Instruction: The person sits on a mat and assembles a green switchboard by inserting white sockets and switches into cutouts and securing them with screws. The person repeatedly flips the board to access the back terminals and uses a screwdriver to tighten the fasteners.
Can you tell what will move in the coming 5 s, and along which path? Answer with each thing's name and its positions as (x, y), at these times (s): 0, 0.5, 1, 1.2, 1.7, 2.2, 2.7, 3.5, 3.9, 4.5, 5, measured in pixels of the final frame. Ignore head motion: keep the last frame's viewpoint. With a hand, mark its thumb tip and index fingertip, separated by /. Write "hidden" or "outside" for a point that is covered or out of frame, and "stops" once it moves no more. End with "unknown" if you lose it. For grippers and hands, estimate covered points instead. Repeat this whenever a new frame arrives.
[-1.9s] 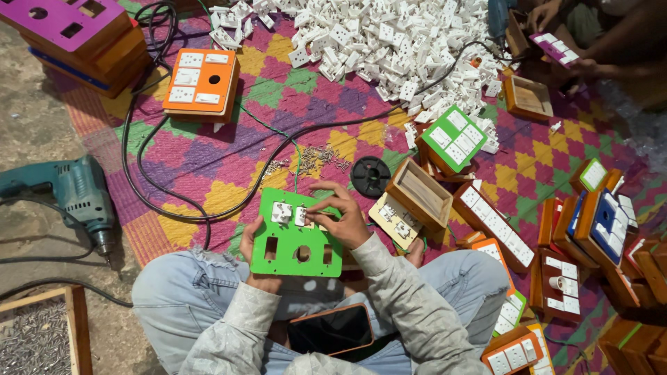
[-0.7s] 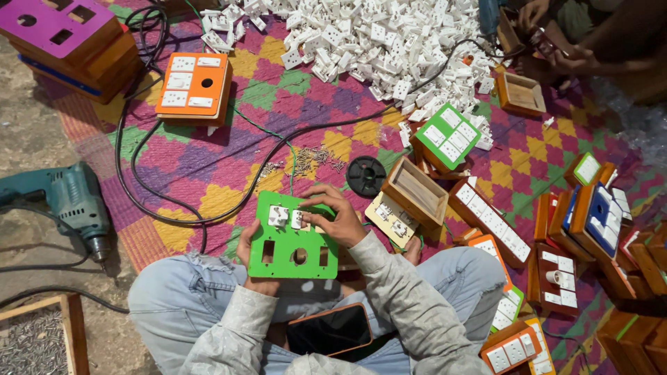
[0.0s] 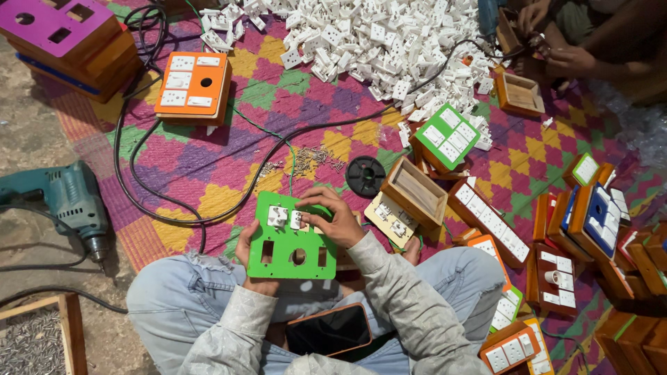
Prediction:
green switchboard faceplate: (294, 236) (293, 237) (294, 236) (276, 231) (279, 233) (282, 236) (302, 227) (282, 209) (312, 198) (320, 214) (324, 229)
left hand: (254, 223)/(274, 210) (253, 223)/(269, 214) (254, 221)/(271, 212) (260, 222)/(267, 204) (264, 223)/(270, 206) (286, 234)/(276, 208) (319, 250)/(299, 211) (322, 239)/(307, 194) (330, 245)/(279, 200) (304, 227)/(306, 230) (316, 230)/(299, 221)
right hand: (302, 220)/(300, 206) (302, 219)/(300, 207) (304, 217)/(301, 204) (315, 202)/(316, 191) (295, 224)/(286, 198) (293, 230)/(292, 201) (310, 234)/(304, 212) (332, 195)/(328, 194) (347, 198)/(341, 196) (367, 225)/(353, 214) (337, 241)/(334, 235)

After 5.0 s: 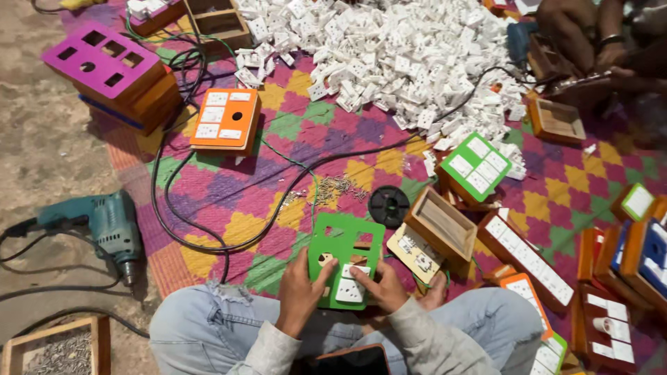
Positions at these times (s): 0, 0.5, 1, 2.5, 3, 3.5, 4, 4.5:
green switchboard faceplate: (343, 260) (330, 256) (321, 229) (294, 231) (300, 226) (316, 231) (316, 233) (333, 245)
white rectangular switch: hidden hidden hidden hidden hidden (353, 254) (338, 259) (350, 269)
left hand: (335, 263)/(318, 252) (320, 254)/(298, 241) (313, 266)/(309, 244) (305, 248)/(293, 242) (308, 244)/(300, 238) (324, 258)/(315, 248) (327, 261)/(313, 249) (339, 272)/(325, 255)
right hand: (356, 273)/(354, 267) (341, 269)/(341, 256) (347, 267)/(339, 255) (429, 131)/(430, 122) (417, 130)/(424, 119) (360, 255)/(357, 244) (348, 265)/(348, 255) (351, 262)/(353, 241)

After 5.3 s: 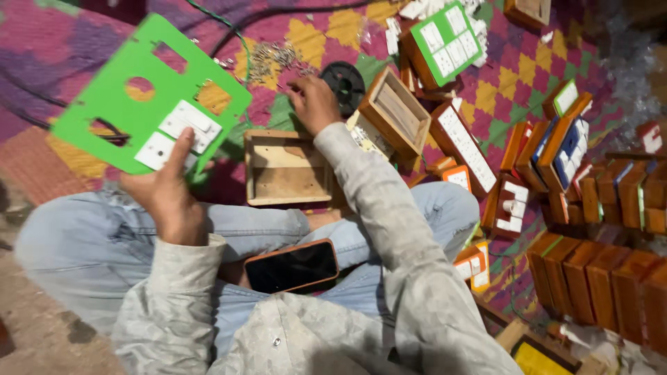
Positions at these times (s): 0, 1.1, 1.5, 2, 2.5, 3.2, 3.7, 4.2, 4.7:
green switchboard faceplate: (152, 102) (224, 111) (231, 110) (234, 113) (245, 117) (262, 116) (250, 114) (221, 122) (195, 115)
white rectangular switch: (202, 128) (259, 134) (263, 134) (262, 136) (265, 138) (275, 131) (264, 134) (251, 137) (230, 128)
left hand: (191, 133)/(165, 128) (250, 143)/(228, 137) (252, 143)/(229, 137) (253, 145)/(228, 137) (259, 151)/(230, 139) (270, 146)/(245, 126) (264, 141)/(235, 139) (239, 145)/(222, 133) (217, 135)/(203, 127)
right hand: (286, 94)/(287, 84) (267, 130)/(266, 121) (267, 131)/(266, 120) (268, 134)/(267, 123) (273, 136)/(292, 90) (287, 130)/(298, 87) (271, 129)/(268, 116) (282, 107)/(283, 97) (304, 72)/(303, 65)

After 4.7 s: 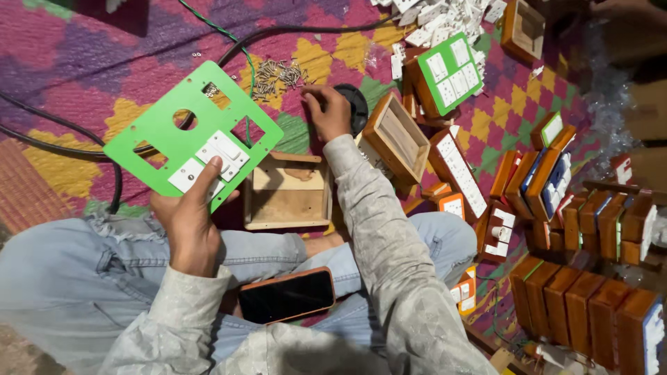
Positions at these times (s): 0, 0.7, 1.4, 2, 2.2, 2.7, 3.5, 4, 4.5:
green switchboard faceplate: (194, 138) (191, 135) (205, 130) (217, 128) (217, 129) (225, 128) (227, 133) (226, 133) (243, 141)
white rectangular switch: (230, 152) (229, 151) (245, 147) (255, 151) (253, 152) (255, 150) (253, 158) (251, 157) (260, 165)
left hand: (217, 160)/(202, 149) (216, 161)/(200, 152) (237, 159)/(213, 153) (245, 160)/(224, 157) (245, 160)/(221, 157) (246, 162)/(222, 157) (244, 169)/(217, 156) (246, 168)/(221, 153) (256, 175)/(231, 160)
right hand: (307, 93)/(306, 85) (290, 87)/(292, 82) (274, 125)/(266, 115) (258, 144)/(256, 135) (257, 145)/(256, 136) (260, 144)/(272, 120) (256, 156)/(276, 104) (254, 156)/(276, 104) (257, 155)/(283, 110)

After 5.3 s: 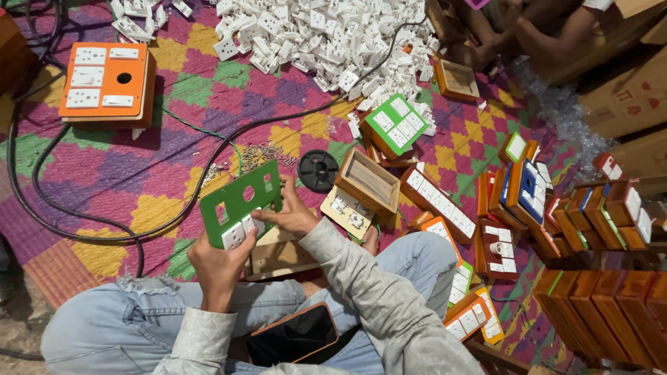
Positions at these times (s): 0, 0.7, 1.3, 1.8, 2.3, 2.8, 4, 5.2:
green switchboard faceplate: (241, 204) (247, 200) (270, 216) (259, 213) (201, 209) (201, 210) (221, 197) (220, 214)
white rectangular switch: (256, 223) (270, 217) (291, 232) (269, 223) (201, 205) (199, 207) (216, 194) (211, 205)
left hand: (254, 229)/(231, 218) (251, 225)/(191, 205) (292, 262)/(283, 217) (280, 254)/(251, 218) (208, 233)/(194, 217) (208, 237)/(197, 218) (224, 214)/(218, 203) (209, 232)/(207, 211)
right hand: (252, 215)/(271, 174) (284, 187)/(287, 170) (291, 196)/(290, 185) (310, 182)/(298, 173) outside outside (216, 212)/(220, 209) (383, 164)/(393, 153)

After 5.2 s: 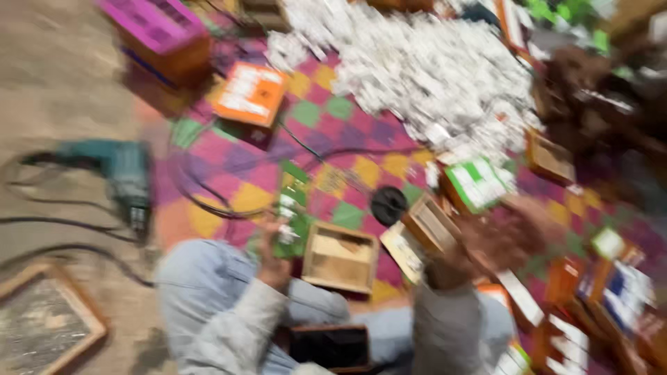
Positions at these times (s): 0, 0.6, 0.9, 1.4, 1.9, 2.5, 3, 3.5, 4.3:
green switchboard faceplate: (292, 210) (256, 202) (270, 201) (305, 208) (336, 232) (334, 233) (329, 228) stops
white rectangular switch: (288, 201) (249, 197) (263, 197) (297, 203) (329, 229) (327, 229) (319, 224) stops
left hand: (279, 222)/(282, 205) (233, 216)/(250, 194) (244, 218)/(268, 197) (276, 220)/(303, 208) (303, 236)/(321, 229) (302, 236)/(319, 236) (290, 231)/(311, 226) stops
right hand: (453, 204)/(466, 197) (314, 171)/(315, 165) (315, 173)/(319, 170) (351, 206)/(353, 200) (345, 237)/(347, 228) (339, 237)/(344, 230) (333, 242)/(337, 229) stops

